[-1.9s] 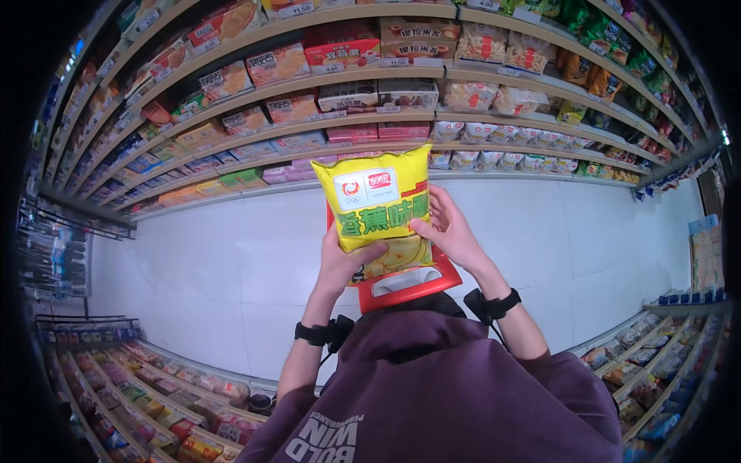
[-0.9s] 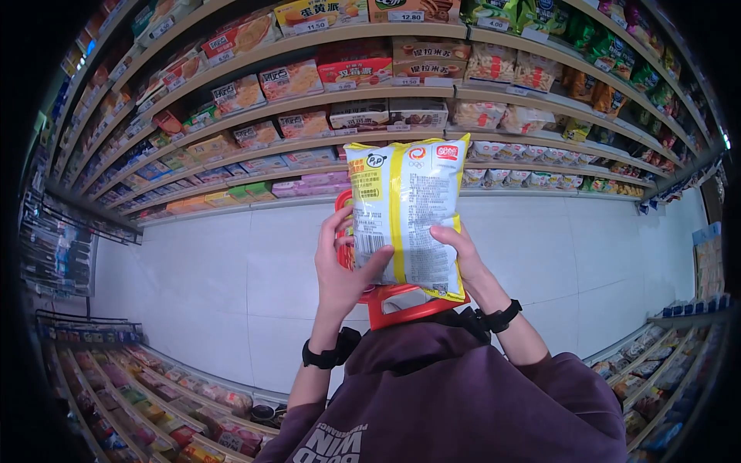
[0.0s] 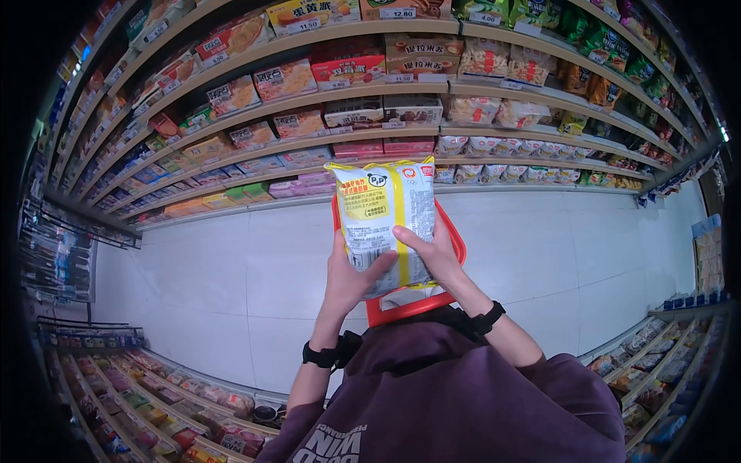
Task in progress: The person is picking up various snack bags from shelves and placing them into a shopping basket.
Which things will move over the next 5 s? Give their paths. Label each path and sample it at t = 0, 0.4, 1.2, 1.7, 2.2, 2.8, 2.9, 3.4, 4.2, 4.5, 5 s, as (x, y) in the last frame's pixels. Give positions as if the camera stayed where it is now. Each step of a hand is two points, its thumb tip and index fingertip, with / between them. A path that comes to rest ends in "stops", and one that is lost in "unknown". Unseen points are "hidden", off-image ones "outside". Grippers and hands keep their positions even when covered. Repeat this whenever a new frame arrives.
yellow banana-flavor snack bag: (388, 225) (392, 226) (428, 215) (387, 222) (376, 219) (331, 239) (324, 240) (356, 228) (400, 254) (434, 233) (574, 210)
left hand: (389, 255)/(363, 230) (375, 252)/(362, 219) (420, 274)/(398, 220) (398, 258)/(366, 221) (363, 243)/(352, 223) (321, 268)/(350, 259) (322, 273)/(349, 263) (372, 270)/(343, 229) (384, 281)/(376, 252) (437, 261)/(416, 236) (566, 233)/(562, 206)
right hand: (397, 229)/(406, 203) (421, 212)/(403, 205) (451, 225)/(411, 216) (421, 203)/(411, 196) (413, 233)/(406, 203) (360, 344)/(330, 284) (355, 347)/(325, 295) (388, 280)/(400, 222) (425, 239)/(426, 227) (469, 238)/(475, 214) (569, 246)/(574, 215)

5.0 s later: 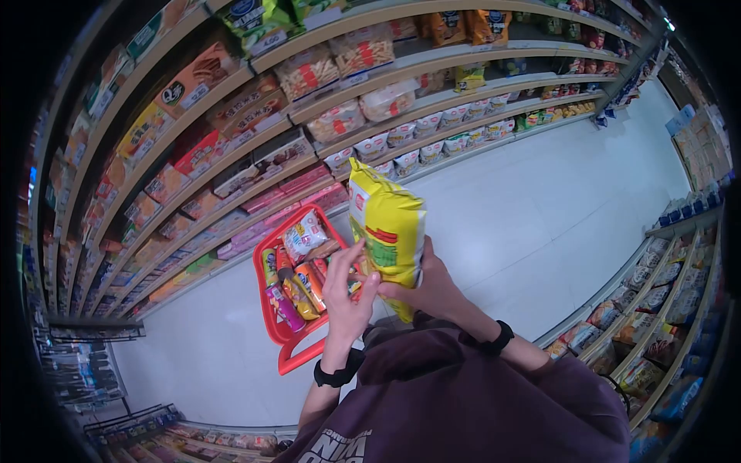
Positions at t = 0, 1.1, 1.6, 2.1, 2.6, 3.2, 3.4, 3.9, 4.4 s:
yellow banana-flavor snack bag: (389, 235) (470, 130) (506, 87) (566, 91) (555, 76) (552, 67) (559, 76) (572, 88) (571, 112)
left hand: (376, 272)/(360, 242) (468, 151)/(454, 130) (498, 97)/(491, 81) (563, 96)/(552, 79) (553, 81)/(543, 64) (552, 73)/(538, 55) (563, 82)/(546, 65) (575, 95)/(559, 78) (575, 124)/(558, 104)
right hand: (383, 288)/(405, 234) (487, 145)/(485, 131) (508, 96)/(505, 92) (569, 100)/(567, 87) (561, 84)/(554, 71) (558, 75)/(548, 62) (565, 85)/(554, 71) (578, 100)/(565, 86) (579, 124)/(562, 105)

